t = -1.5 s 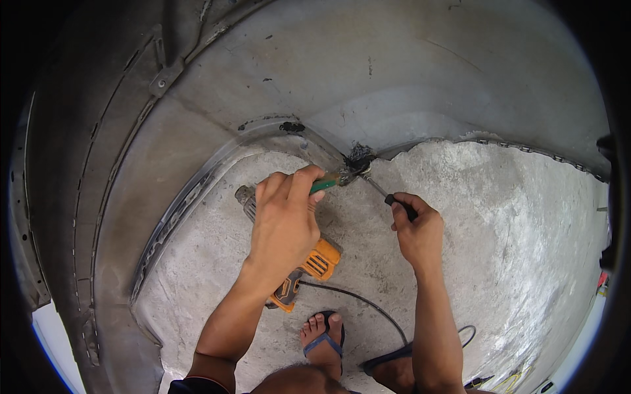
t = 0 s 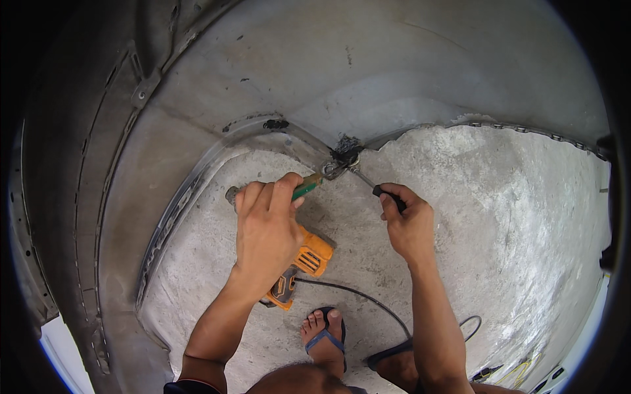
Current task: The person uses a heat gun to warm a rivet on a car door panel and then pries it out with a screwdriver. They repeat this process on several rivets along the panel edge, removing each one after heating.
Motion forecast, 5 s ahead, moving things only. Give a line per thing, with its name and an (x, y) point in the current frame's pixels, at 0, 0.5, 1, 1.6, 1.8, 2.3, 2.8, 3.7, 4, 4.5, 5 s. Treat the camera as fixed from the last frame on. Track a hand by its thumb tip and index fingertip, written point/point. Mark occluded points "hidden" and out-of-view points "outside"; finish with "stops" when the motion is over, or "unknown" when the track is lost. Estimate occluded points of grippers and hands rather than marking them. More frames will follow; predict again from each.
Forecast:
green-handled utility knife: (306, 187) (310, 192) (314, 184) (314, 193) (304, 198) (307, 195) (313, 191) (324, 184) (323, 182) (332, 175) (336, 175)
black-handled screwdriver: (377, 190) (373, 185) (378, 188) (372, 185) (376, 194) (378, 195) (376, 194) (375, 197) (370, 202) stops
left hand: (289, 199)/(297, 183) (297, 206)/(305, 188) (306, 198)/(307, 181) (306, 205)/(311, 187) (299, 210)/(298, 191) (300, 208)/(302, 189) (317, 215)/(319, 192) (329, 193)/(316, 178) (327, 193)/(314, 180) (330, 188)/(310, 182) (332, 188)/(315, 179)
right hand: (385, 198)/(383, 191) (380, 192)/(377, 185) (388, 195)/(385, 187) (380, 194)/(376, 186) (385, 204)/(385, 194) (384, 205)/(387, 192) (381, 203)/(384, 195) (380, 206)/(381, 198) (374, 213)/(375, 204) (367, 208)/(375, 202) (366, 210)/(374, 203)

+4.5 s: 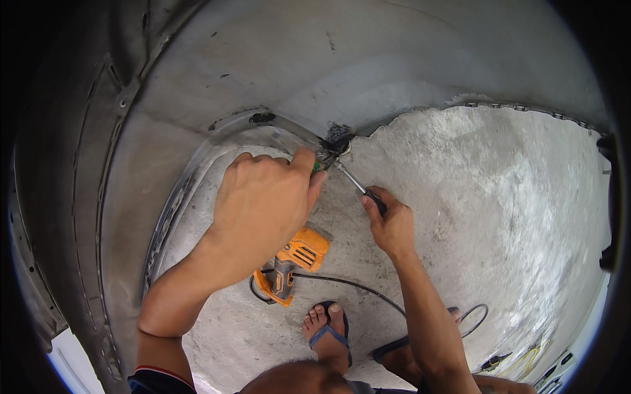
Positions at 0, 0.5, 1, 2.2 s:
green-handled utility knife: (318, 166) (323, 166) (310, 166) (332, 194)
black-handled screwdriver: (364, 191) (363, 192) (373, 182) (355, 192)
left hand: (317, 179)/(296, 175) (319, 179)/(301, 171) (308, 179)/(289, 173) (335, 203)/(323, 183)
right hand: (363, 198)/(371, 191) (362, 200)/(371, 192) (373, 189)/(380, 181) (346, 212)/(353, 171)

